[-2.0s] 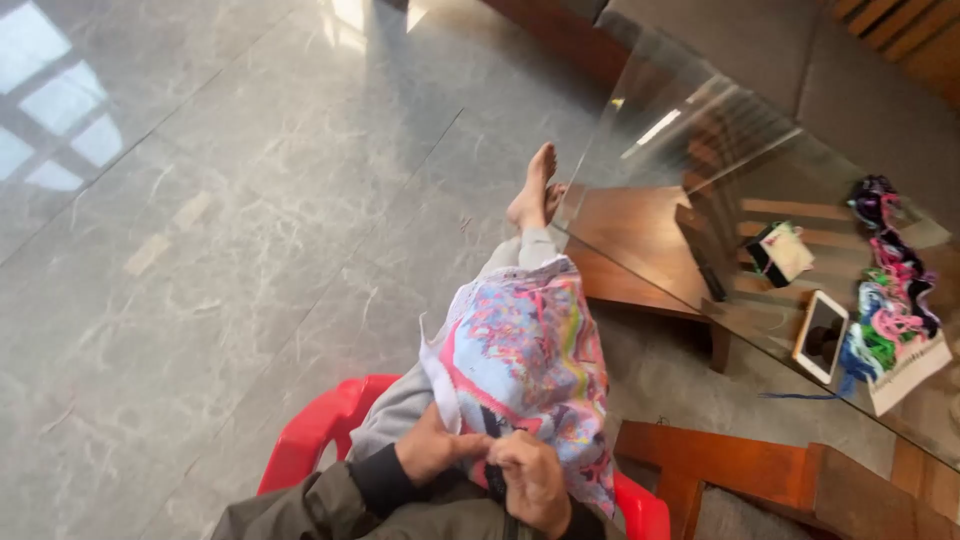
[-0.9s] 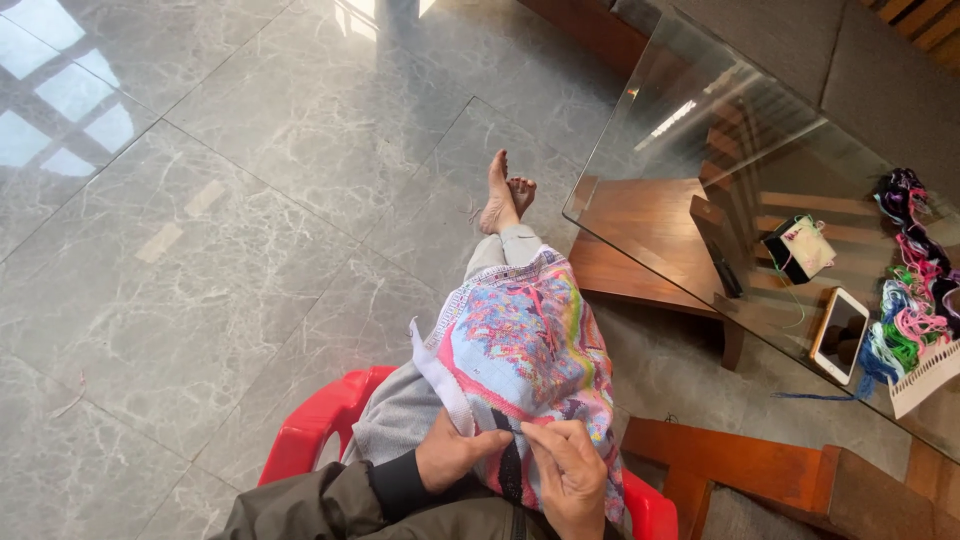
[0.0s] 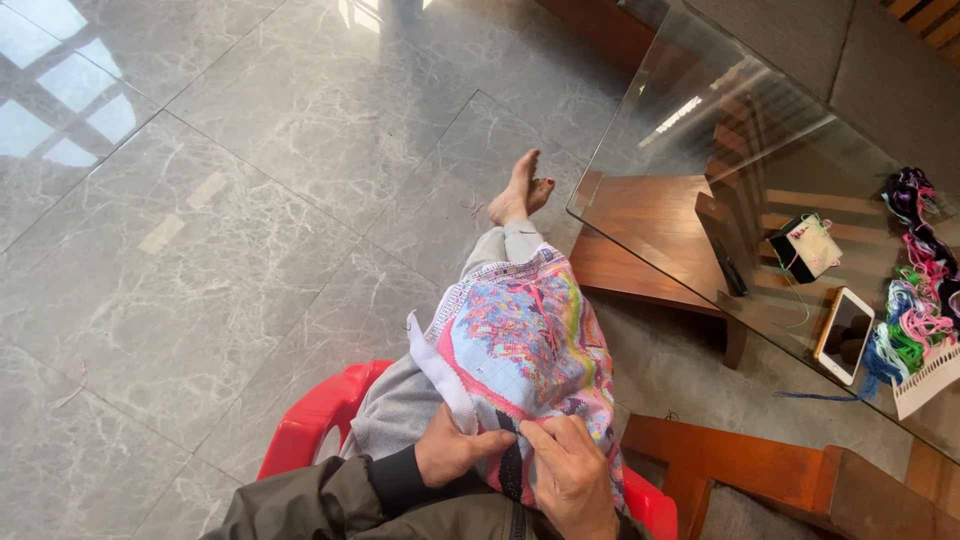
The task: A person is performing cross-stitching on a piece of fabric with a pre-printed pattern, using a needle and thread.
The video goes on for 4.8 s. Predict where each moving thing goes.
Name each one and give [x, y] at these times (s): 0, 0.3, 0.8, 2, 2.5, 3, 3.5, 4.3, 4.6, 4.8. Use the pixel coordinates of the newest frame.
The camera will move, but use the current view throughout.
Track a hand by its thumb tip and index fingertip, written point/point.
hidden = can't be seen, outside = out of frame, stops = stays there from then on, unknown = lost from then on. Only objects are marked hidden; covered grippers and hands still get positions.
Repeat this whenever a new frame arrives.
right hand: [539, 436]/[524, 420] [541, 434]/[524, 421] [537, 433]/[527, 421] [527, 429]/[519, 424] [526, 430]/[519, 429] [524, 433]/[516, 424] [521, 431]/[515, 422] [522, 436]/[519, 422] [514, 430]/[512, 433] [524, 385]/[523, 399]

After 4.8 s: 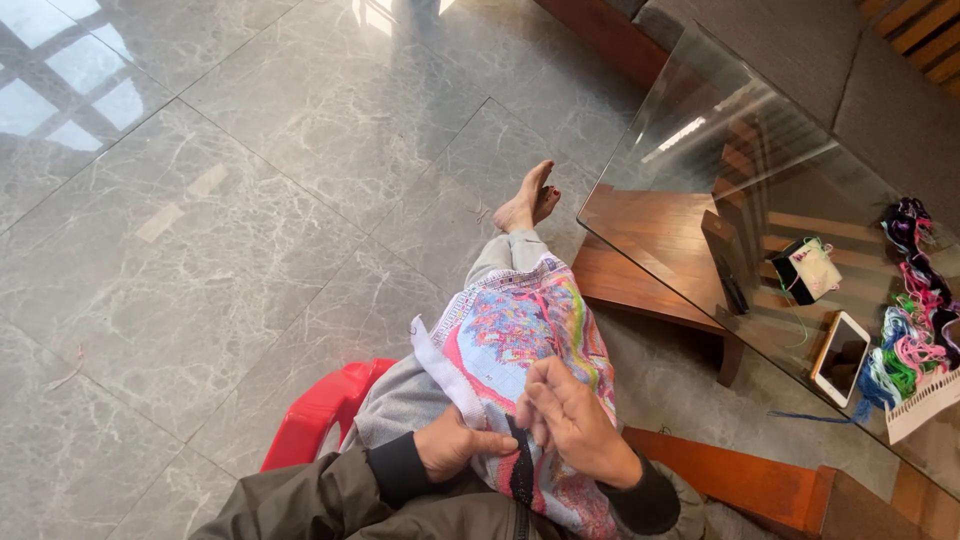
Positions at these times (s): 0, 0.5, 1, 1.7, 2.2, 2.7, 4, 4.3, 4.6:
needle with dark thread: [525, 416] [534, 400] [554, 393] [535, 398] [541, 402] [524, 419] hidden [519, 424] [518, 423]
left hand: [517, 447]/[526, 404] [519, 438]/[528, 398] [522, 432]/[524, 387] [520, 431]/[525, 390] [519, 430]/[524, 387] [516, 432]/[521, 387] stops
right hand: [531, 384]/[530, 398] [551, 392]/[538, 391] [580, 369]/[579, 371] [560, 398]/[551, 395] [552, 402]/[545, 401] [566, 434]/[534, 416] [532, 435]/[526, 416] [543, 433]/[527, 417] [543, 431]/[529, 418]

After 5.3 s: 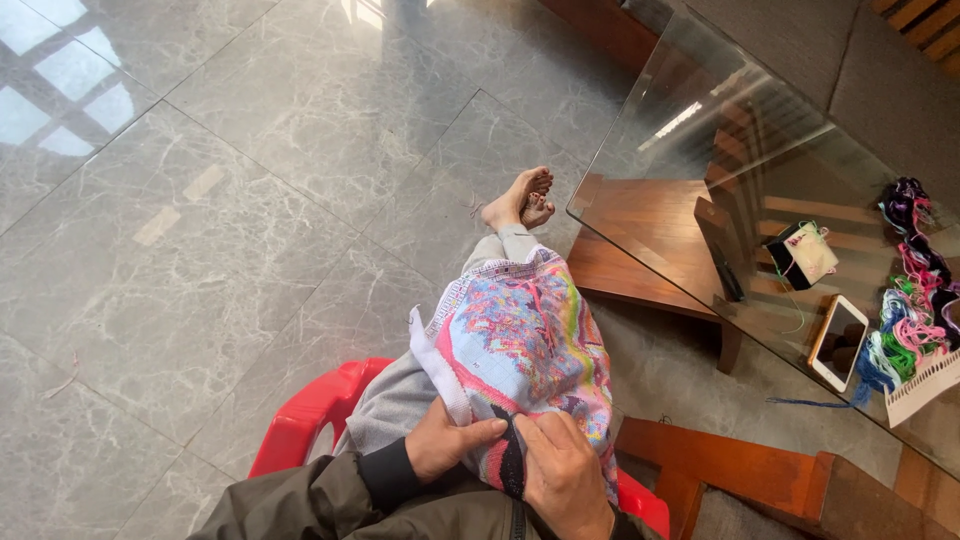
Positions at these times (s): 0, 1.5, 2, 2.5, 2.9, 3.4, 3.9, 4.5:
left hand: [504, 424]/[509, 396] [506, 422]/[513, 389] [505, 422]/[510, 400] [508, 426]/[517, 399] [506, 427]/[514, 410] [508, 430]/[516, 402] [510, 427]/[516, 414] [515, 441]/[503, 423]
right hand: [531, 433]/[517, 415] [526, 422]/[518, 426] [526, 424]/[519, 428] [530, 426]/[519, 421] [526, 427]/[516, 425] [528, 425]/[518, 424] [530, 421]/[526, 423] [525, 425]/[526, 434]

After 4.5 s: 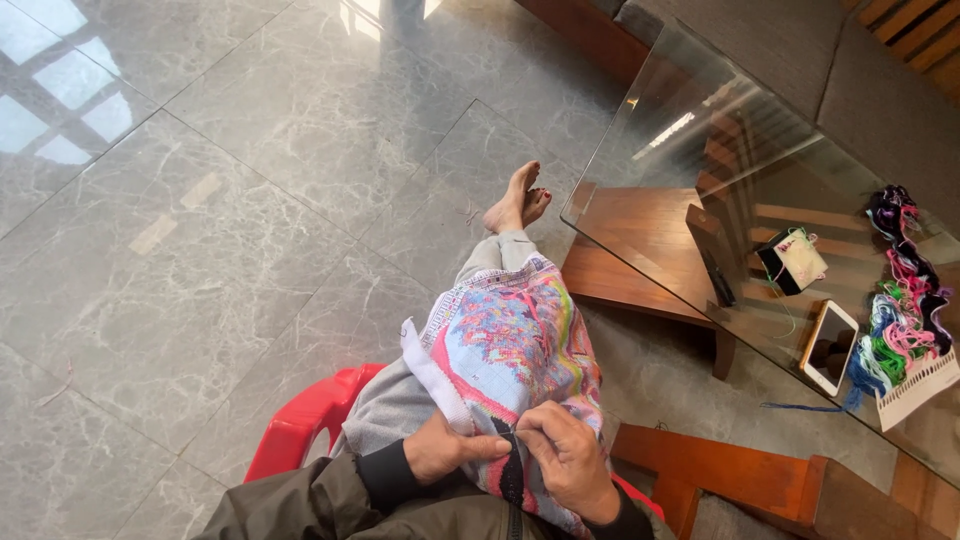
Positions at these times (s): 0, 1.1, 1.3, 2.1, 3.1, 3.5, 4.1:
needle with dark thread: [511, 434] hidden hidden [508, 467] [519, 433] [509, 466] [517, 438]
left hand: [510, 444]/[499, 427] [516, 455]/[512, 423] [514, 457]/[514, 424] [507, 428]/[503, 406] [509, 444]/[505, 427] [510, 450]/[509, 428] [512, 447]/[513, 415]
right hand: [520, 427]/[521, 437] [521, 472]/[521, 464] [521, 482]/[522, 474] [528, 463]/[515, 469] [532, 441]/[524, 430] [519, 471]/[513, 474] [537, 446]/[525, 432]

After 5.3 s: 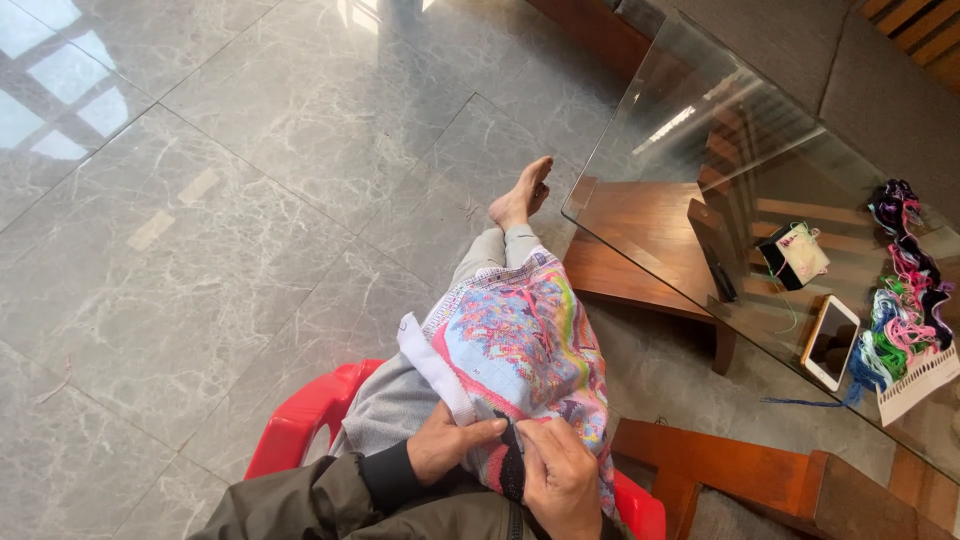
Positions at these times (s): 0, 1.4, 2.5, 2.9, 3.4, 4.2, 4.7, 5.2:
right hand: [529, 434]/[520, 425] [524, 431]/[523, 422] [527, 429]/[525, 425] [507, 414]/[508, 408] [510, 384]/[512, 390] [529, 401]/[520, 392] [540, 423]/[523, 408] [544, 428]/[520, 412]

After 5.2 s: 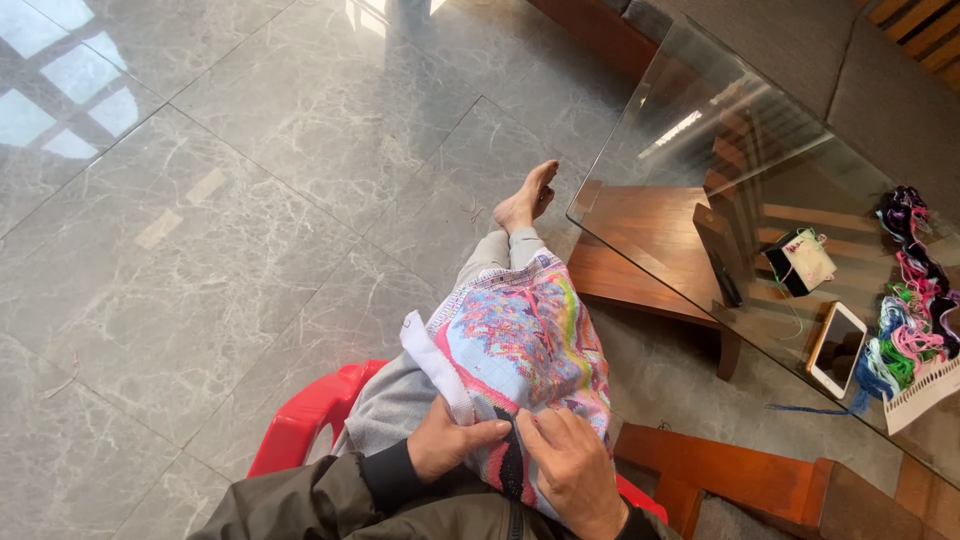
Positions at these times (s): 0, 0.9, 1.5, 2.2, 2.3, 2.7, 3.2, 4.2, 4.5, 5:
colorful printed cross-stitch fabric: [518, 361] [515, 361] [538, 364] [532, 353] [532, 354] [539, 354] [542, 353] [546, 347] stops
needle with dark thread: [513, 418] [509, 421] [524, 452] [542, 431] [541, 434] [537, 447] [532, 464] [514, 448] [519, 448] [533, 434]
left hand: [507, 424]/[506, 385] [502, 426]/[508, 402] [515, 457]/[514, 429] [514, 454]/[522, 426] [522, 466]/[527, 431] [516, 458]/[523, 421] [523, 462]/[528, 422] [513, 431]/[506, 422] [518, 435]/[522, 415] [523, 432]/[525, 400]
right hand: [547, 429]/[522, 413] [537, 420]/[518, 416] [530, 453]/[530, 456] [552, 439]/[550, 428] [531, 459]/[530, 441] [514, 466]/[515, 463] [536, 482]/[536, 477] [522, 462]/[518, 457] [581, 469]/[579, 483] [544, 445]/[540, 432]

